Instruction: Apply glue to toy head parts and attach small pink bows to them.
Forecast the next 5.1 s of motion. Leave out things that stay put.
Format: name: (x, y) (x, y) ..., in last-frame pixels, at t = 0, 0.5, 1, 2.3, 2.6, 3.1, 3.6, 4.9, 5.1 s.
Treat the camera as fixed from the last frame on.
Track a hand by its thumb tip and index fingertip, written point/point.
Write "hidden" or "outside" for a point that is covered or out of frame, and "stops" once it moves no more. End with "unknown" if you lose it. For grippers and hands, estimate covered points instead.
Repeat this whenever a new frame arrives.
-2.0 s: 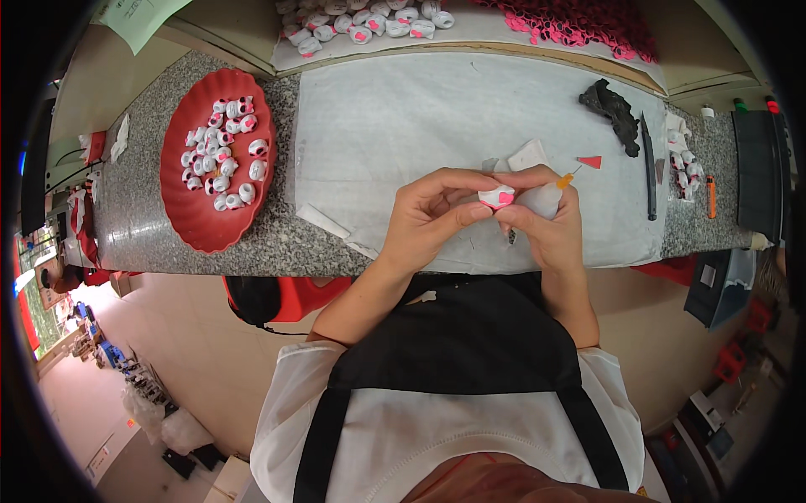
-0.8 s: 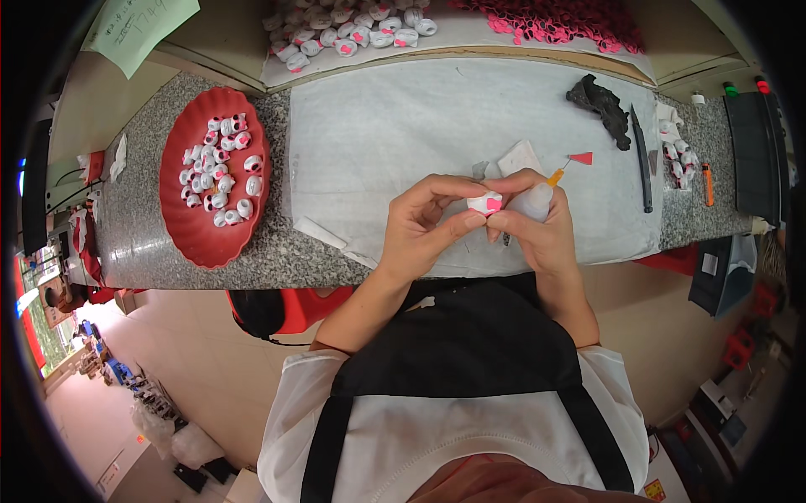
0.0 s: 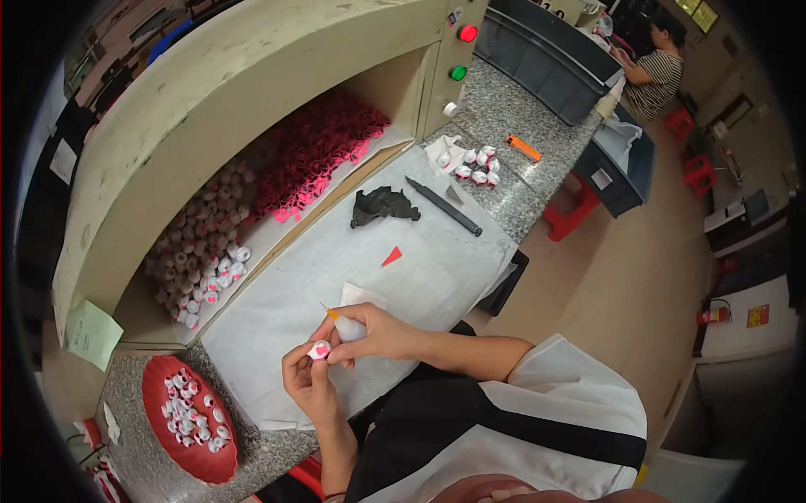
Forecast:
glue bottle with orange nozzle: (349, 327) (354, 332) (361, 328) (372, 290) (386, 297) (370, 346) (368, 348) (369, 349) (370, 342)
white toy cat head: (320, 350) (323, 358) (350, 347) (202, 409) stops
white toy cat head: (242, 254) (242, 254) (242, 254) (296, 334) (311, 335) stops
left hand: (320, 360)/(306, 344) (327, 371)/(312, 355) (341, 369)/(324, 356) (305, 342)/(291, 324) (322, 345)/(300, 323) (322, 351)/(298, 328) (324, 350)/(299, 328) (332, 348)/(310, 330) (329, 347)/(308, 329)
right hand: (331, 355)/(317, 341) (338, 367)/(322, 351) (347, 361)/(328, 343) (374, 304)/(364, 282) (378, 311)/(392, 275) (366, 370)/(377, 327) (363, 373)/(372, 331) (365, 369)/(369, 336) (366, 355)/(367, 327)

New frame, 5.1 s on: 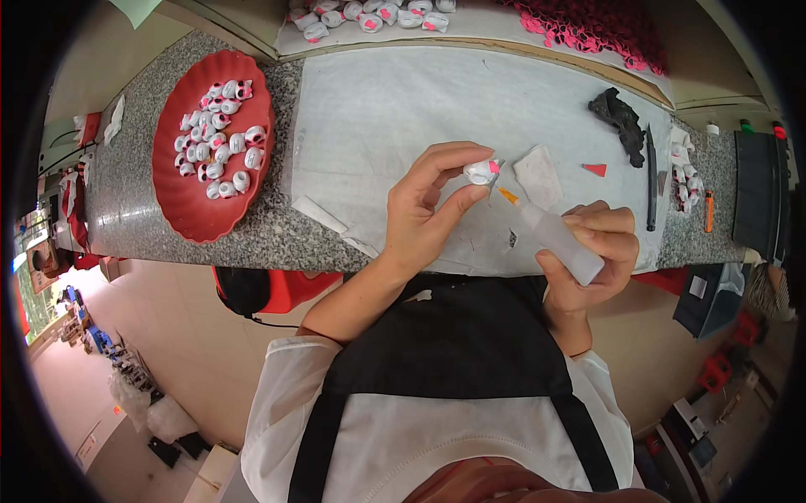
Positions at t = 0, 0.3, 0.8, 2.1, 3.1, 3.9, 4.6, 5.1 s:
glue bottle with orange nozzle: (564, 244) (593, 137) (560, 38) (548, 194) (546, 205) (544, 210) (550, 189) (537, 190)
white toy cat head: (481, 171) (461, 158) (469, 162) (485, 179) (502, 195) (497, 203) (224, 124) (248, 102)
white toy cat head: (435, 21) (435, 21) (435, 21) (435, 21) (435, 21) (435, 21) (435, 21) (447, 77)
small pink and black bow piece: hidden hidden hidden (490, 190) (504, 206) (498, 216) hidden hidden
left hand: (486, 192)/(486, 154) (468, 182)/(454, 139) (472, 183)/(462, 141) (484, 198)/(485, 160) (490, 211)/(500, 181) (485, 219)/(495, 189) (264, 117)/(238, 99) (431, 29)/(438, 9)
right hand: (535, 247)/(587, 233) (573, 150)/(596, 123) (545, 39)/(551, 33) (505, 198)/(521, 176) (504, 214)/(505, 180) (504, 220)/(501, 187) (518, 191)/(514, 154) (535, 200)/(538, 159)

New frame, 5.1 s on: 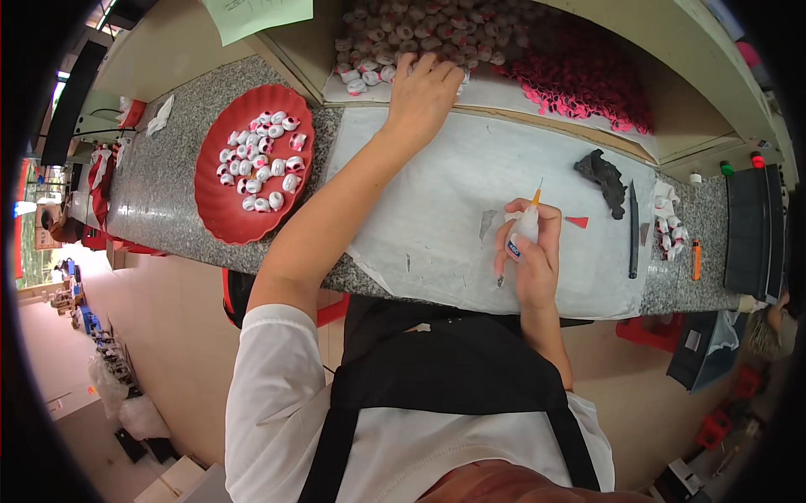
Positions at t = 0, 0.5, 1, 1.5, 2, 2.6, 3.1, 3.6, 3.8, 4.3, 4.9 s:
glue bottle with orange nozzle: (524, 233) (587, 229) (543, 269) (533, 274) (537, 273) (531, 274) (565, 245) (542, 95) (540, 96) (547, 226) (529, 236)
white toy cat head: (458, 141) (461, 202) (473, 203) (473, 205) (476, 206) (477, 212) (469, 196) (462, 195) (463, 197) (473, 202) (479, 214)
small pink and black bow piece: hidden hidden hidden hidden hidden hidden hidden hidden hidden (503, 221) (485, 222)
left hand: (451, 95)/(458, 79) (472, 212)/(472, 191) (467, 218)/(470, 182) (469, 221)/(472, 186) (472, 223)/(473, 187) (476, 230)/(477, 195) (466, 214)/(465, 180) (459, 211)/(458, 178) (459, 211)/(459, 180) (471, 220)/(470, 188) (477, 229)/(478, 199)
right hand: (521, 241)/(526, 208) (583, 240)/(594, 218) (509, 282)/(560, 260) (502, 288)/(550, 265) (501, 283)/(552, 264) (499, 288)/(548, 264) (542, 246)/(576, 230) (538, 99)/(547, 88) (538, 101)/(545, 93) (517, 224)/(516, 220) (500, 227)/(501, 223)

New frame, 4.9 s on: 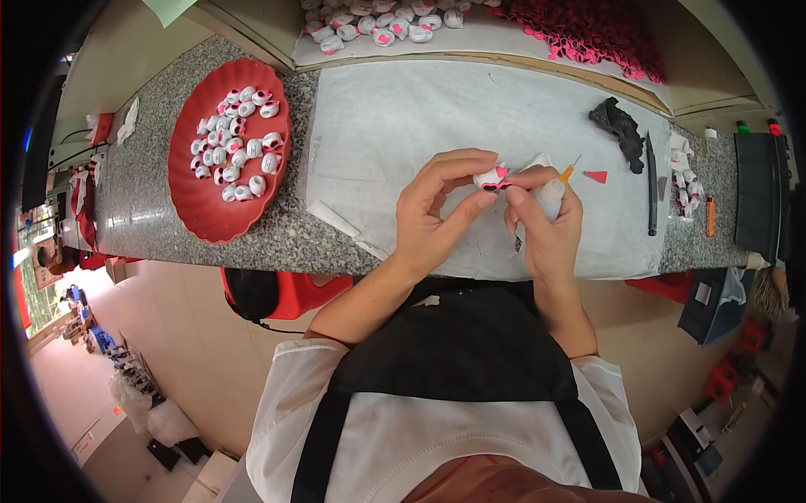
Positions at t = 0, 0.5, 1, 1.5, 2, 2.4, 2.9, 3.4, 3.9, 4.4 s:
glue bottle with orange nozzle: (548, 200) (542, 193) (537, 201) (546, 206) (548, 203) (542, 200) (549, 196) (558, 193) (555, 200) (573, 192)
white toy cat head: (490, 179) (497, 187) (495, 195) (502, 204) (499, 195) (495, 195) (510, 198) (276, 127) hidden hidden
small pink and black bow piece: (496, 186) (500, 197) (499, 205) (504, 214) (501, 205) (498, 205) hidden hidden hidden hidden
left hand: (489, 195)/(488, 162) (486, 204)/(490, 172) (488, 212)/(493, 181) (492, 215)/(498, 193) (489, 204)/(496, 184) (495, 211)/(494, 186) (504, 216)/(511, 183) (298, 143)/(285, 118) (480, 7)/outside (471, 105)/(478, 82)
right hand: (514, 191)/(515, 187) (505, 207)/(501, 167) (503, 210)/(505, 184) (508, 217)/(513, 193) (513, 209)/(508, 183) (511, 206)/(505, 183) (516, 212)/(519, 188) (533, 196)/(531, 157) (553, 215)/(557, 183) (574, 207)/(578, 161)

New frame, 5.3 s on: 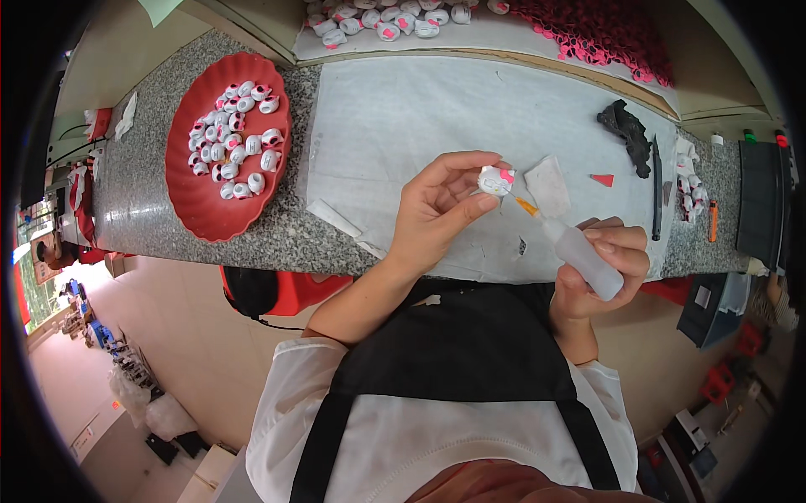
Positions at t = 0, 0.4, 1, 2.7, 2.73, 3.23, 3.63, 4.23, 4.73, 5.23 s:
glue bottle with orange nozzle: (583, 258) (578, 259) (579, 262) (589, 53) (580, 42) (562, 20) (592, 181) (569, 216) (560, 213) (547, 217)
white toy cat head: (495, 181) hidden hidden (475, 163) (475, 163) (473, 166) (477, 162) (497, 184) (505, 195) (505, 197)
small pink and black bow piece: hidden hidden hidden hidden hidden hidden (559, 166) (513, 210) stops
right hand: (552, 274)/(604, 247) (547, 280)/(596, 248) (547, 278)/(596, 253) (564, 65)/(576, 46) (558, 48)/(570, 30) (546, 28)/(547, 18) (551, 180)/(555, 154) (529, 215)/(534, 209) (523, 210)/(529, 203) (506, 219)/(514, 177)

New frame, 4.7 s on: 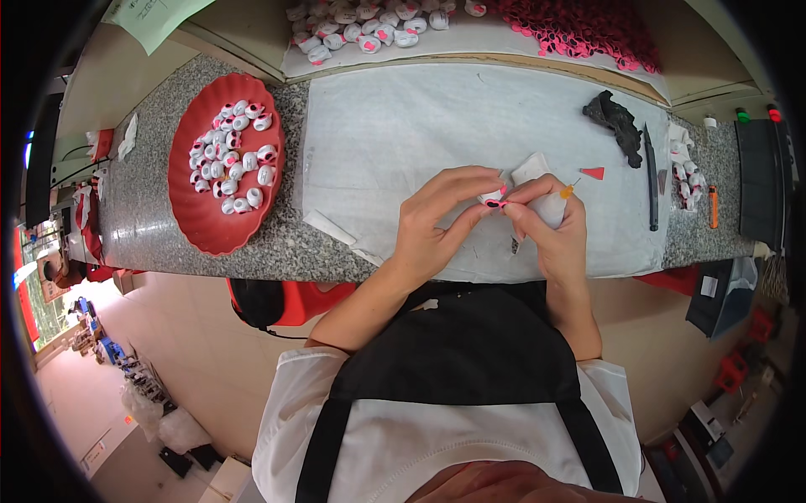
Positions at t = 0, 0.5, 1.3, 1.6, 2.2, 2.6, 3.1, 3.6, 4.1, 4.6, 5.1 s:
glue bottle with orange nozzle: (548, 209) (534, 214) (540, 207) (538, 203) (542, 207) (540, 206) (543, 201) (545, 211) (560, 202) (571, 208) (582, 210)
white toy cat head: (475, 8) (475, 8) (475, 8) (475, 8) (475, 8) (475, 8) (475, 8) (475, 8) (475, 8) (474, 66) (469, 165)
left hand: (486, 210)/(494, 183) (481, 211)/(485, 179) (485, 214)/(491, 183) (487, 214)/(491, 184) (483, 216)/(488, 188) (480, 210)/(485, 189) (485, 206)/(488, 183) (494, 216)/(500, 191) (243, 149)/(228, 125) (484, 11)/outside (468, 147)/(485, 134)
right hand: (511, 209)/(516, 201) (493, 219)/(499, 177) (503, 213)/(496, 178) (503, 213)/(497, 181) (504, 217)/(496, 183) (505, 214)/(494, 182) (510, 204)/(497, 177) (510, 213)/(509, 182) (528, 196)/(527, 183) (538, 195)/(541, 183) (571, 205)/(592, 172)

